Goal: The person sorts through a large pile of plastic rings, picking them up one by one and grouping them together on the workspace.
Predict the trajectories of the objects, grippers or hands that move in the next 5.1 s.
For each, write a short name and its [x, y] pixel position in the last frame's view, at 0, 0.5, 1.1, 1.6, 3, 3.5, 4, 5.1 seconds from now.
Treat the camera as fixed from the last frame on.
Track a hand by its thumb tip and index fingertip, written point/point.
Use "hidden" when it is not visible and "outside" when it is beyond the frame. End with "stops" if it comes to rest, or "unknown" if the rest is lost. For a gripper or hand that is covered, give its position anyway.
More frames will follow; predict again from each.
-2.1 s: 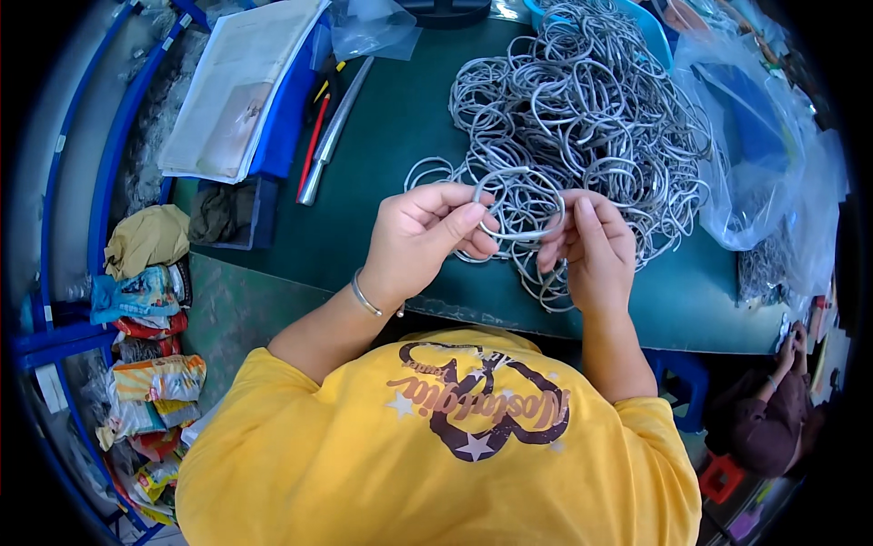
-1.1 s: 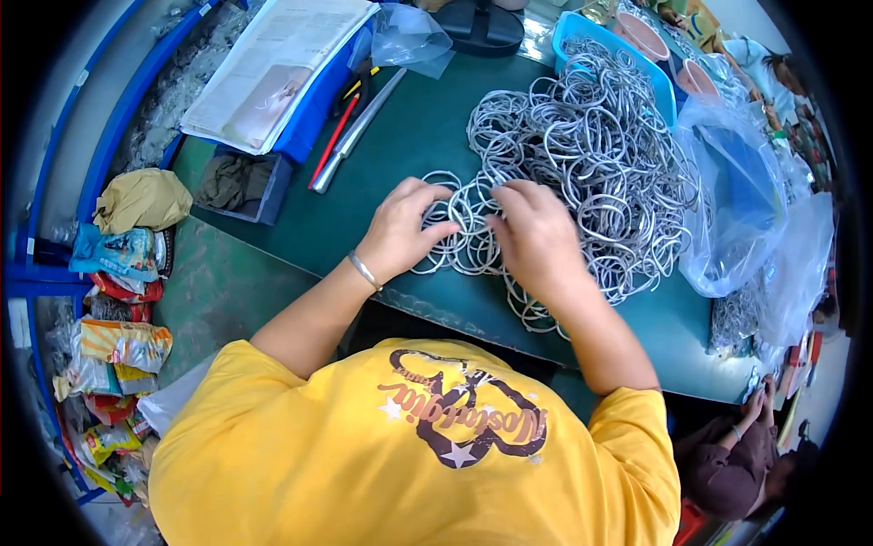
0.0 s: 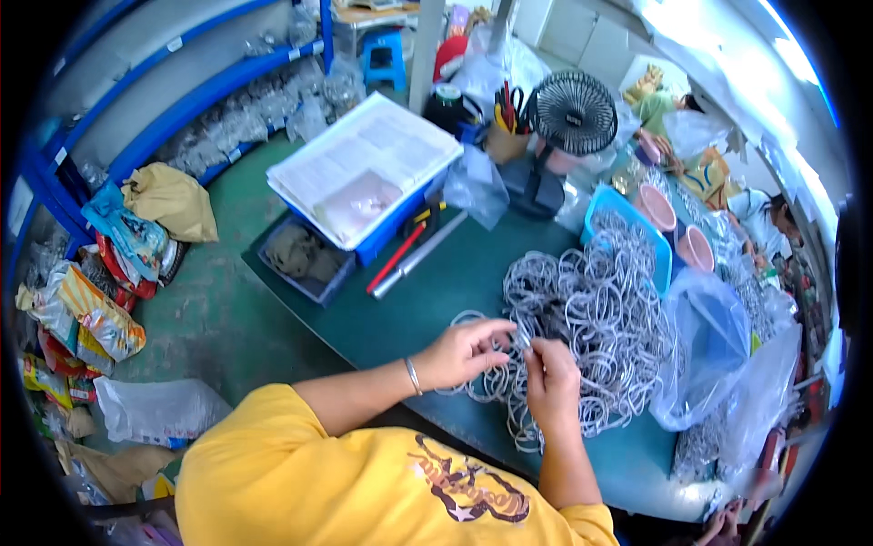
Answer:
open silver ring: [522, 337] [526, 371] [504, 379] [504, 366] [489, 386] [500, 380] [491, 380] [476, 417]
left hand: [505, 362]/[513, 331] [500, 384]/[514, 368] [492, 380]/[499, 381] [488, 364]/[496, 351] [492, 378]/[500, 369] [486, 382]/[490, 375] [480, 372]/[482, 368] [459, 425]/[476, 405]
right hand: [531, 352]/[533, 347] [552, 360]/[538, 355] [531, 359]/[514, 371] [518, 379]/[509, 382] [510, 391]/[519, 383] [518, 387]/[524, 380] [509, 394]/[516, 388] [500, 420]/[500, 416]

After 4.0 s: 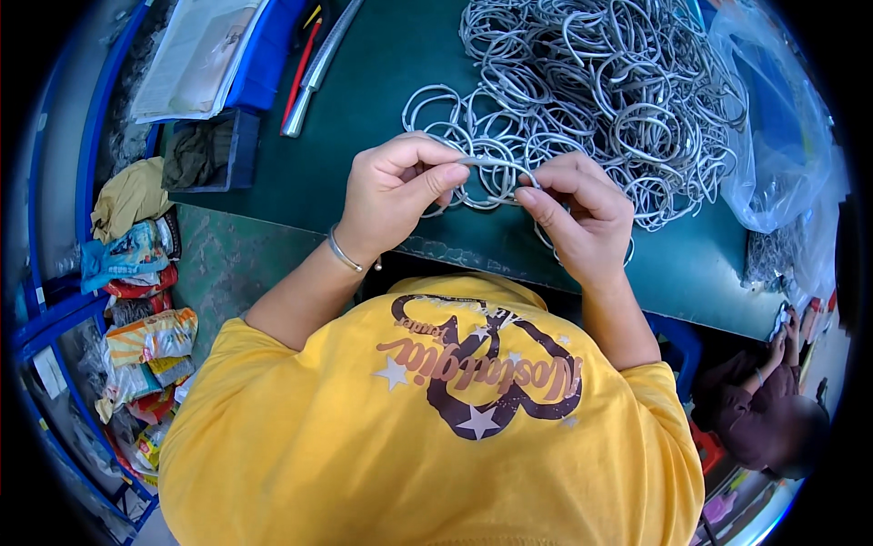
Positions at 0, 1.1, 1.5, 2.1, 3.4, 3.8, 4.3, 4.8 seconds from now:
open silver ring: [494, 172] [494, 229] [518, 202] [495, 232] stops
bunch of silver rings: hidden hidden [433, 167] [423, 168] [404, 189] [400, 187] [419, 139] [414, 181]
left hand: [462, 172]/[463, 164] [465, 258]/[478, 221] [433, 168]/[415, 132] [403, 150]/[411, 141] [414, 174]/[409, 156] [392, 163]/[398, 152] [411, 141]/[404, 94] [434, 162]/[403, 154]
right hand: [518, 193]/[526, 181] [522, 232]/[521, 224] [524, 186]/[527, 178] [515, 171]/[521, 162] [497, 146]/[488, 138] [458, 106]/[449, 93] [410, 135]/[410, 123] [513, 112]/[527, 102]

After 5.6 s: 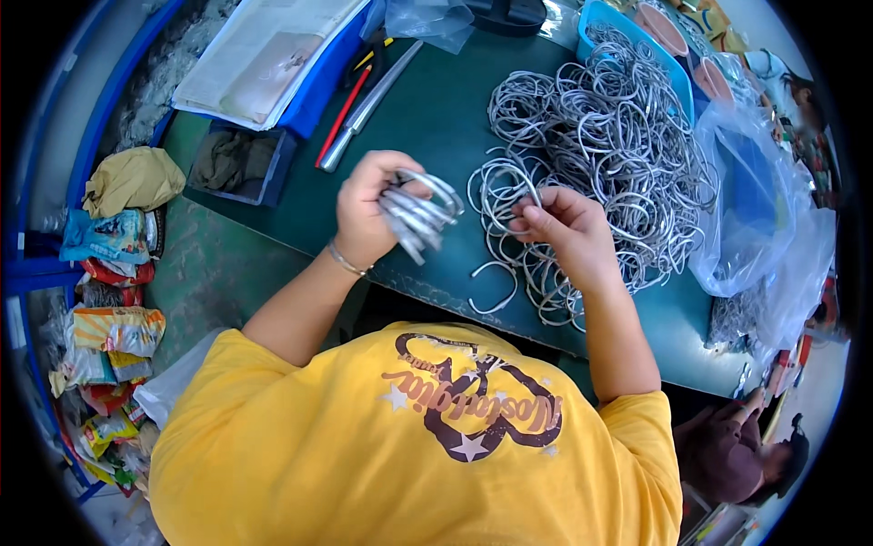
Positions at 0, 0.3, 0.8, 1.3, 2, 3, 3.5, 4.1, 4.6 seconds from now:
bunch of silver rings: [419, 212] [438, 239] [420, 241] [438, 250] [425, 257] [411, 237] [423, 252] [399, 241] [390, 222]
silver ring: [510, 195] [455, 229] hidden hidden hidden hidden hidden hidden hidden
silver ring: hidden hidden [542, 140] [494, 194] hidden hidden hidden hidden hidden
left hand: [433, 193]/[421, 175] [452, 220]/[447, 209] [431, 219]/[417, 215] [463, 231]/[453, 214] [443, 245]/[425, 230] [423, 224]/[427, 204] [435, 236]/[442, 223] [398, 219]/[402, 207] [375, 210]/[384, 196]
right hand: [525, 203]/[516, 205] [470, 238]/[470, 227] [549, 141]/[555, 133] [515, 162]/[496, 171] [505, 169]/[509, 166] [497, 176]/[492, 167] [538, 170]/[542, 165] [456, 158]/[448, 146] [557, 126]/[556, 109]

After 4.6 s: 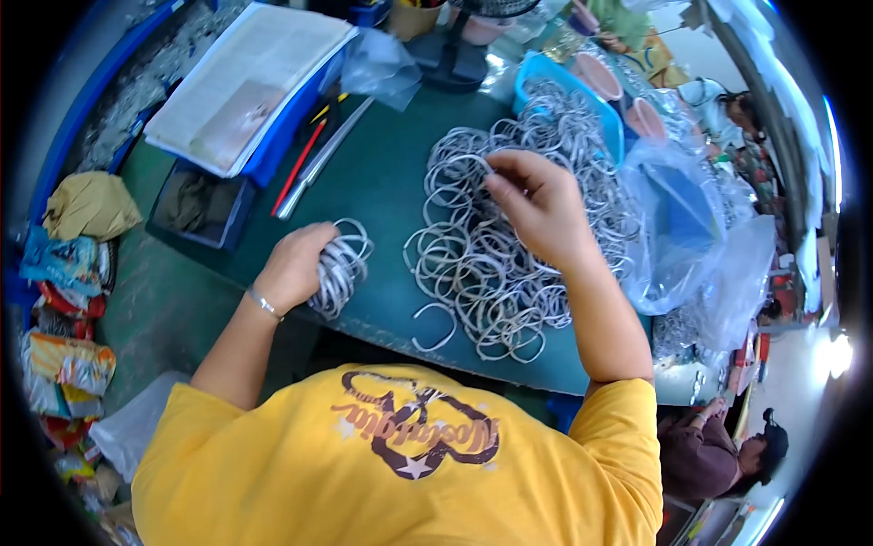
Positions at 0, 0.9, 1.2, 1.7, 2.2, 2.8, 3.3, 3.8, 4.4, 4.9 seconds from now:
bunch of silver rings: [340, 269] [361, 257] [359, 246] [368, 242] stops
silver ring: [461, 184] [384, 237] [379, 223] hidden hidden hidden hidden hidden hidden hidden
silver ring: hidden hidden [413, 264] [443, 278] [451, 277] [460, 320] [459, 306] [443, 309] [465, 297] hidden
left hand: [325, 257]/[333, 244] [375, 245]/[368, 234] [361, 236]/[367, 223] [361, 233]/[368, 197] [354, 214]/[370, 187] [438, 305]/[438, 305] [441, 314]/[443, 290] [431, 318]/[432, 304] [423, 296]/[432, 274] [416, 304]/[423, 300]
right hand: [489, 180]/[489, 165] [429, 262]/[415, 244] [429, 261]/[428, 258] [460, 280]/[454, 275] [463, 292]/[462, 280] [476, 295]/[484, 276] [478, 309]/[480, 295] [458, 322]/[462, 308] [482, 316]/[501, 303] [585, 306]/[591, 300]

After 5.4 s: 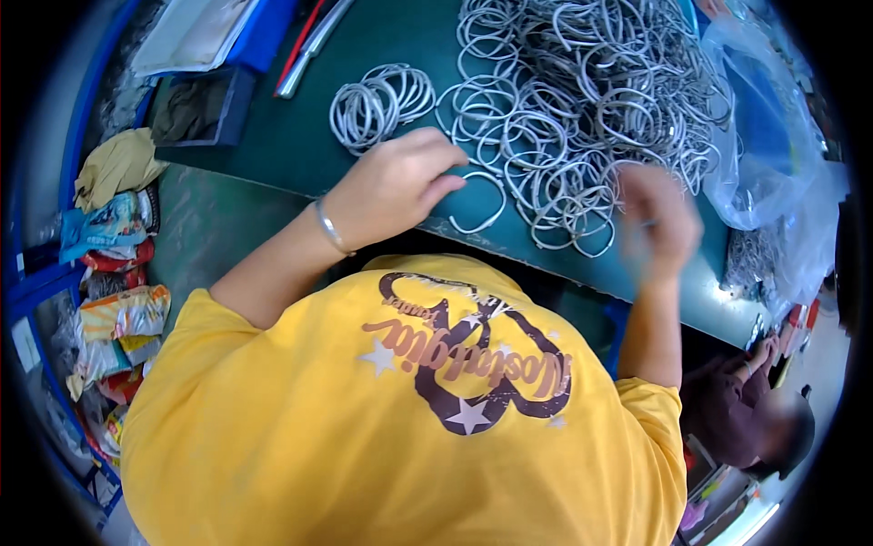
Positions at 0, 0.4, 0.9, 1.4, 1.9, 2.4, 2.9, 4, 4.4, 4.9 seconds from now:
silver ring: hidden hidden [482, 128] [500, 159] [504, 166] [501, 155] [512, 224] hidden hidden hidden
silver ring: hidden hidden hidden hidden hidden hidden hidden [377, 133] [412, 151] [467, 156]
left hand: [456, 181]/[460, 163] [462, 175]/[461, 169] [448, 152]/[443, 103] [464, 185]/[470, 169] [454, 159]/[466, 147] [461, 153]/[462, 140] [471, 210]/[465, 206] [352, 104]/[356, 97] [383, 130]/[389, 117] [421, 157]/[422, 140]
right hand: [624, 183]/[624, 171] [511, 195]/[515, 187] [511, 137]/[512, 131] [543, 161]/[533, 145] [539, 178]/[555, 151] [540, 186]/[535, 173] [516, 197]/[514, 182] [418, 163]/[424, 130] [452, 170]/[446, 155] [500, 171]/[499, 158]

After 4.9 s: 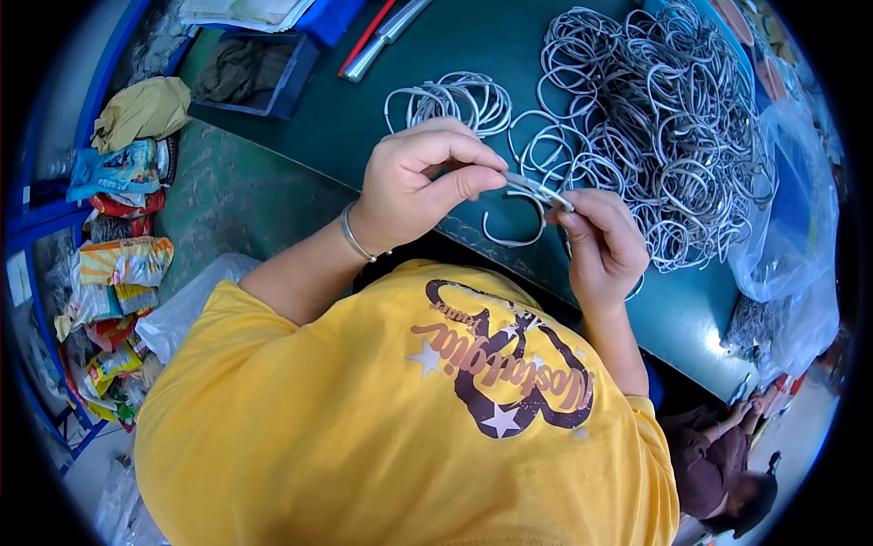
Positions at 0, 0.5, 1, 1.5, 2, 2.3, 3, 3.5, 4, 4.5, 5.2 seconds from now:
silver ring: [537, 191] [555, 192] [536, 236] hidden hidden hidden hidden hidden hidden hidden hidden
silver ring: [416, 115] [416, 115] [416, 115] [412, 113] [494, 172] [528, 182] [543, 181] hidden hidden hidden hidden
hinged silver ring: hidden hidden hidden hidden hidden hidden hidden hidden [457, 136] [532, 157] [549, 171]
left hand: [497, 184]/[501, 167] [500, 184]/[511, 166] [504, 191]/[514, 193] [407, 104]/[406, 83] [454, 149]/[460, 142] [491, 168]/[490, 151] [503, 191]/[493, 155] [415, 85]/[421, 71] [441, 109]/[444, 94] [501, 193]/[507, 133] [506, 150]/[507, 134]
right hand: [561, 210]/[565, 198] [610, 188]/[583, 173] [579, 215]/[573, 203] [793, 226]/[802, 225] [515, 196]/[522, 176] [541, 204]/[545, 190] [595, 193]/[566, 187] [808, 240]/[810, 229] [575, 192]/[588, 159] [569, 182]/[557, 178] [596, 192]/[582, 184]

